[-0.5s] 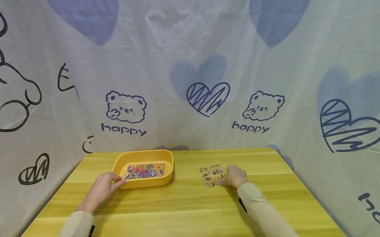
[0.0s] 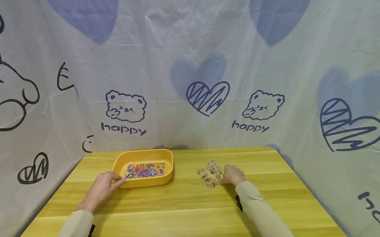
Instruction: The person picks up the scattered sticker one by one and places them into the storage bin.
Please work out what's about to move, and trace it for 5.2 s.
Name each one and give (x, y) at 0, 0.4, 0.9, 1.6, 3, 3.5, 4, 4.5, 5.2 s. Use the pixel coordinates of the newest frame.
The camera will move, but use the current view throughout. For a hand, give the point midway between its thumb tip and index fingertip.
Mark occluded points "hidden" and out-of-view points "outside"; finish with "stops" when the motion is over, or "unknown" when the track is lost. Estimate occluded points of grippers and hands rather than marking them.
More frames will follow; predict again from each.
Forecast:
transparent sticker sheet: (211, 174) (210, 175) (208, 176) (206, 173) (191, 155) (186, 147) (173, 149) (160, 155) (151, 166)
right hand: (218, 178) (218, 178) (220, 174) (217, 162) (205, 146) (200, 141) (188, 140) (175, 144) (165, 152)

